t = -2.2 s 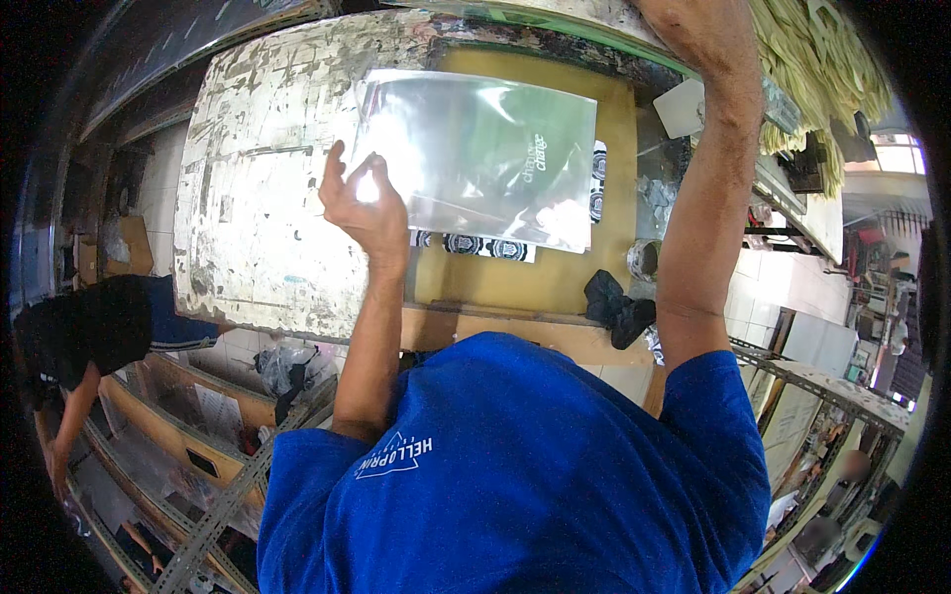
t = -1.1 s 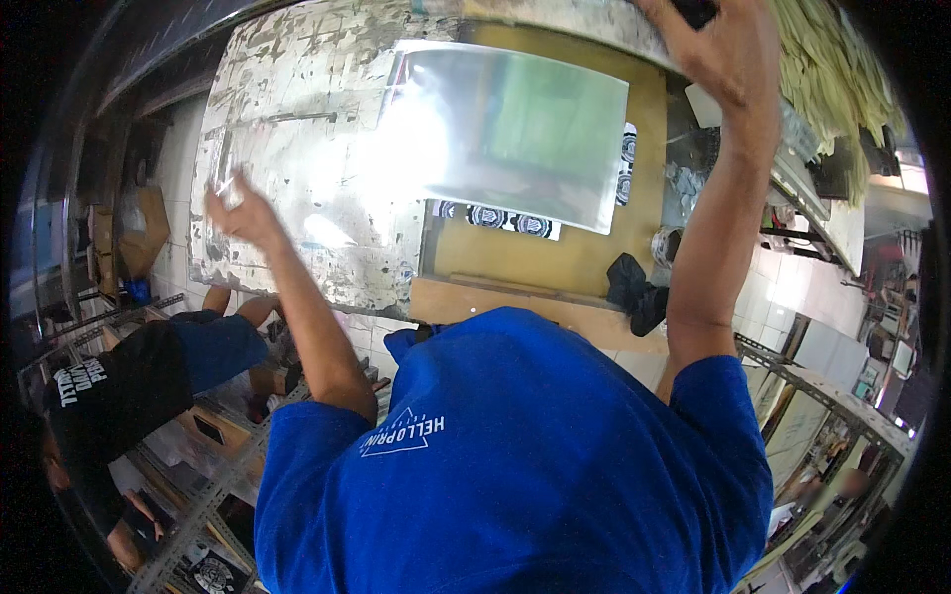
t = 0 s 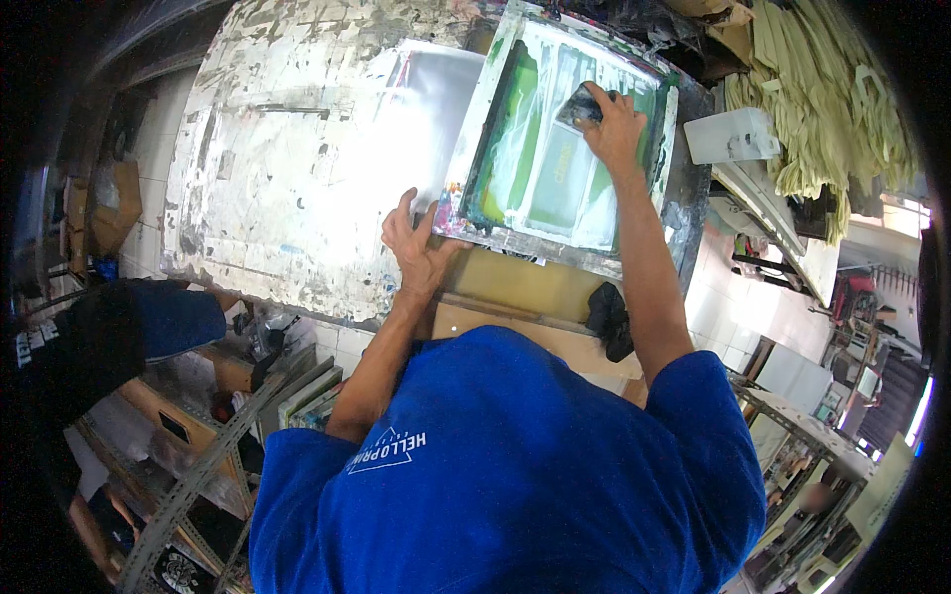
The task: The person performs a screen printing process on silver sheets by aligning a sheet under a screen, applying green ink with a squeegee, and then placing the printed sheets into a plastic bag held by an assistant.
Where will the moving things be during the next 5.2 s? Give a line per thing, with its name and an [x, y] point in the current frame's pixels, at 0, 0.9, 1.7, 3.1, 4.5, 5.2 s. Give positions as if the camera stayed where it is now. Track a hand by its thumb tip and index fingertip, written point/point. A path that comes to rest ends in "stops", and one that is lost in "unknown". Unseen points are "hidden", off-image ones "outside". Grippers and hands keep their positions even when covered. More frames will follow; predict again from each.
screen printing frame with green mesh: [565, 137] [603, 85] [671, 40] [586, 113] [580, 129] [669, 42]
small black squeegee: [581, 107] [682, 104] hidden [628, 172] [585, 197] hidden
clear plastic sheet: [438, 131] [438, 131] [504, 152] [281, 193] stops
left hand: [474, 245]/[437, 205] [454, 156]/[420, 115] [409, 151]/[404, 147] [496, 200]/[438, 129] [470, 228]/[434, 189] [414, 203]/[407, 185]
right hand: [582, 122]/[588, 84] [642, 104]/[680, 86] [704, 2]/outside [617, 170]/[632, 146] [577, 205]/[585, 176] [699, 12]/outside

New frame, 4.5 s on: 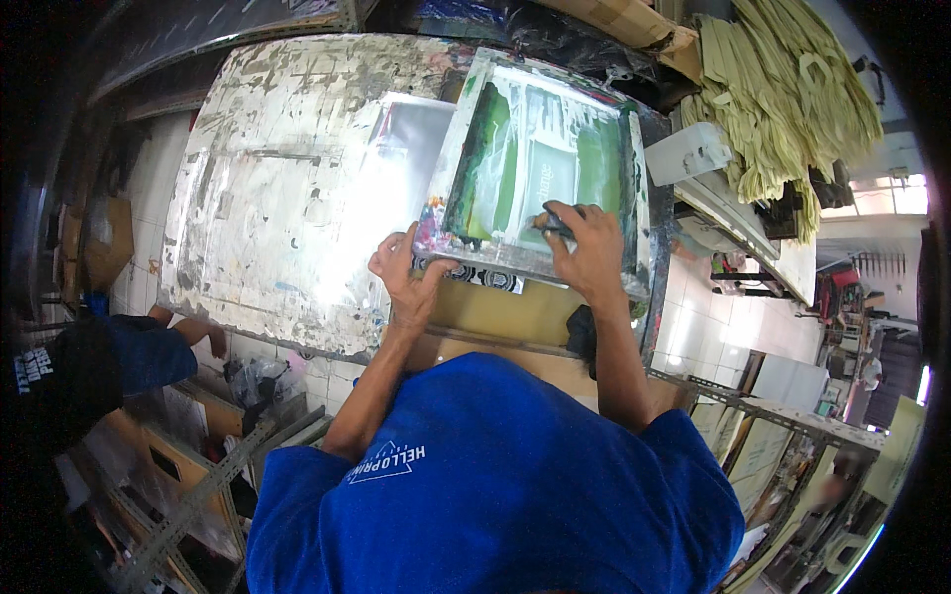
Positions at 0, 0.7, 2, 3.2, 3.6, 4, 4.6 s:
screen printing frame with green mesh: [545, 163] [607, 72] [614, 76] [579, 66] [555, 149] [537, 173] [537, 171]
small black squeegee: [554, 224] hidden hidden [665, 52] [582, 194] [526, 239] [554, 132]
clear plastic sheet: [416, 163] [416, 163] [483, 189] [278, 221] [288, 220] stops
left hand: [452, 262]/[418, 227] [400, 239]/[394, 222] [382, 228]/[373, 221] [213, 242]/[190, 256] [463, 223]/[419, 169] [449, 275]/[420, 240] [451, 275]/[418, 242]
right hand: [548, 233]/[552, 205] [628, 41]/[644, 17] [634, 19]/[660, 28] [649, 44]/[661, 33] [573, 195]/[585, 167] [524, 253]/[522, 212] [554, 144]/[555, 117]

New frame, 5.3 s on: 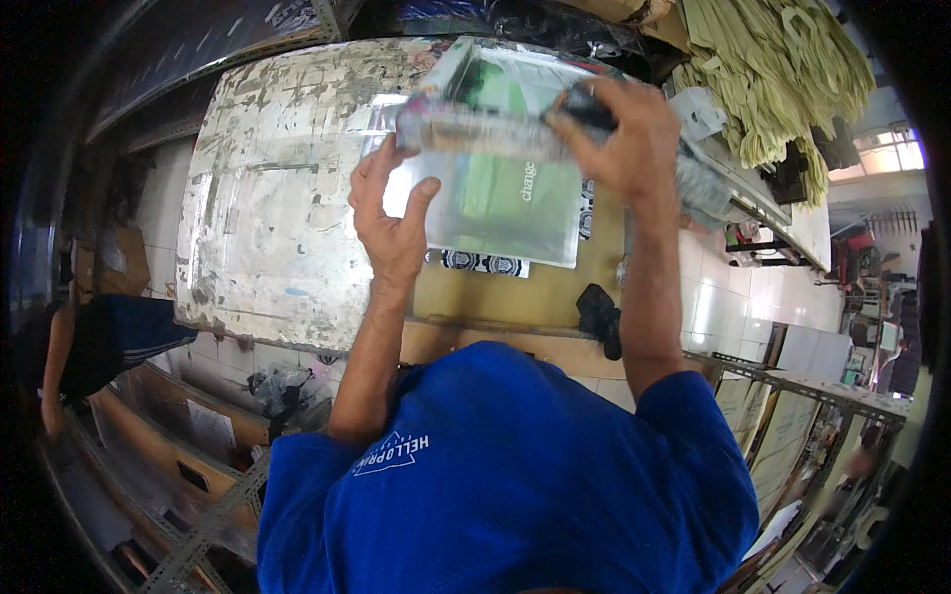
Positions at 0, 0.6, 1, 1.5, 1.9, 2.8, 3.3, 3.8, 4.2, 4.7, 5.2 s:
screen printing frame with green mesh: [542, 104] [576, 44] [568, 36] [573, 34] [571, 32] [556, 30] [539, 72] [524, 139] [525, 159] [529, 154] [536, 120]
small black squeegee: [584, 108] hidden hidden hidden hidden outside [616, 53] [552, 195] [523, 216] [543, 122] [570, 157]
clear plastic sheet: [473, 186] [473, 186] [473, 186] [472, 179] [469, 179] [292, 227] [276, 236] stops
left hand: [433, 183]/[390, 140] [416, 238]/[407, 225] [416, 233]/[405, 221] [382, 233]/[370, 230] [389, 215]/[382, 214] [230, 269]/[230, 273] [306, 181]/[276, 167] [467, 245]/[422, 199] [463, 270]/[424, 236] [464, 269]/[423, 234] [453, 193]/[405, 160]
right hand: [549, 120]/[578, 92] outside outside outside outside outside [580, 57]/[603, 34] [544, 201]/[545, 172] [527, 231]/[518, 185] [548, 130]/[544, 104] [547, 169]/[566, 132]

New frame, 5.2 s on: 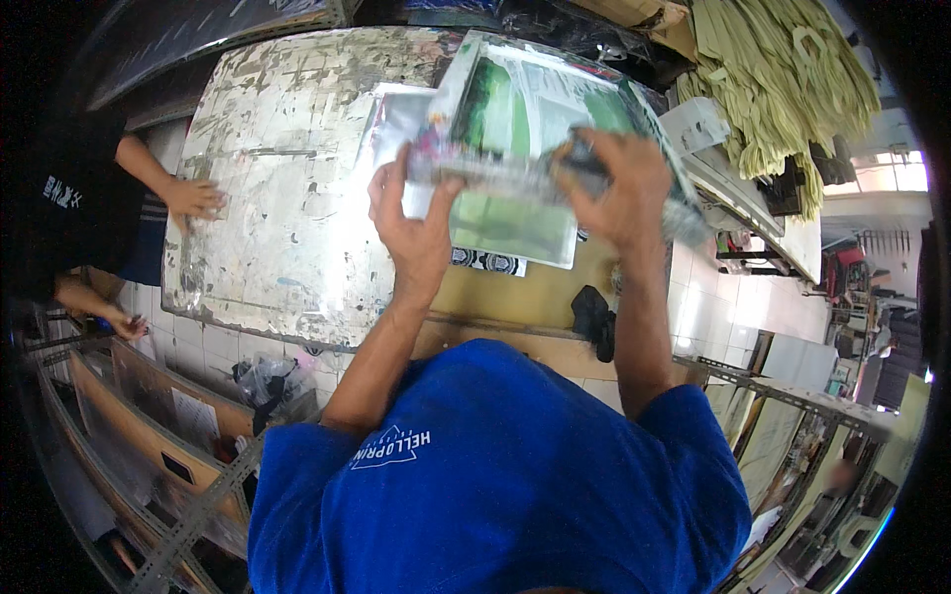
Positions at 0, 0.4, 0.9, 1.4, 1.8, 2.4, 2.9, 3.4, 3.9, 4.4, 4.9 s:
screen printing frame with green mesh: [550, 119] [599, 32] [601, 28] [608, 32] [607, 36] [555, 119] [534, 156] [538, 155] [550, 147] [593, 63] [588, 62]
small black squeegee: [581, 159] hidden hidden hidden hidden [590, 143] [520, 218] [547, 111] [549, 209] hidden hidden
clear plastic sheet: [470, 193] [470, 193] [483, 175] [397, 165] [268, 207] stops
left hand: [459, 187]/[412, 150] [380, 212]/[360, 207] [389, 187]/[382, 183] [278, 189]/[282, 189] [200, 254]/[195, 260] [450, 182]/[393, 127] [456, 264]/[418, 228] [455, 263]/[419, 226] [447, 227]/[408, 201] [406, 216]/[393, 200] [385, 223]/[371, 218]
right hand: [557, 169]/[578, 134] outside outside outside outside [576, 138]/[584, 104] [523, 231]/[520, 188] [547, 121]/[547, 94] [538, 215]/[548, 182] outside outside

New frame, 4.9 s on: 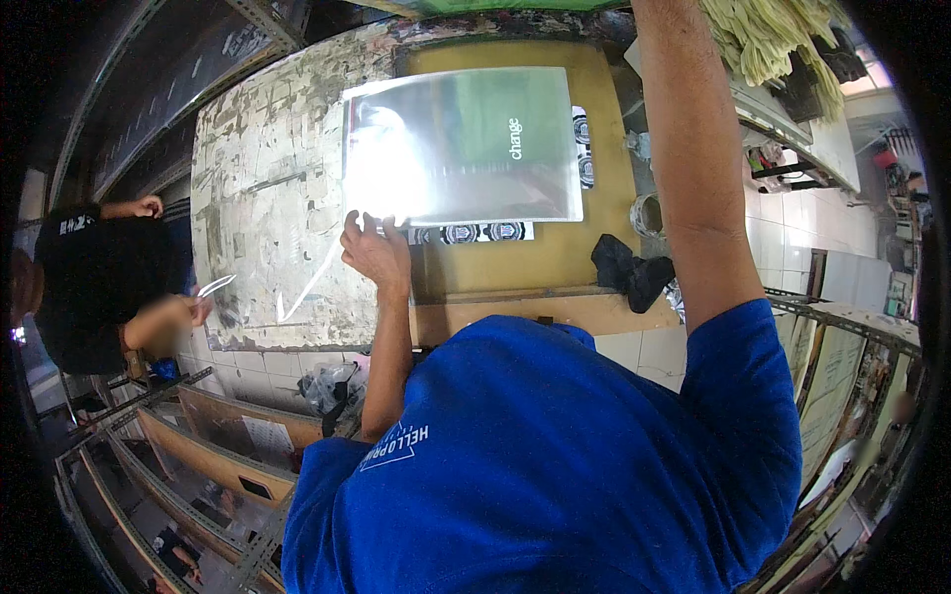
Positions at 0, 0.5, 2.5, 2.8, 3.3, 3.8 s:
screen printing frame with green mesh: [505, 3] [503, 6] [510, 114] [511, 116] [511, 113] [491, 88]
small black squeegee: hidden hidden [516, 180] [510, 150] [515, 76] [532, 142]
clear plastic sheet: [462, 147] [459, 148] [273, 241] stops
left hand: [387, 220]/[374, 218] [382, 197]/[375, 199] [457, 239]/[419, 208] [458, 244]/[422, 220] [458, 241]/[420, 215] [427, 197]/[379, 173]
right hand: outside outside [513, 185]/[505, 149] [517, 167]/[500, 124] [520, 82]/[510, 62] [520, 156]/[524, 112]

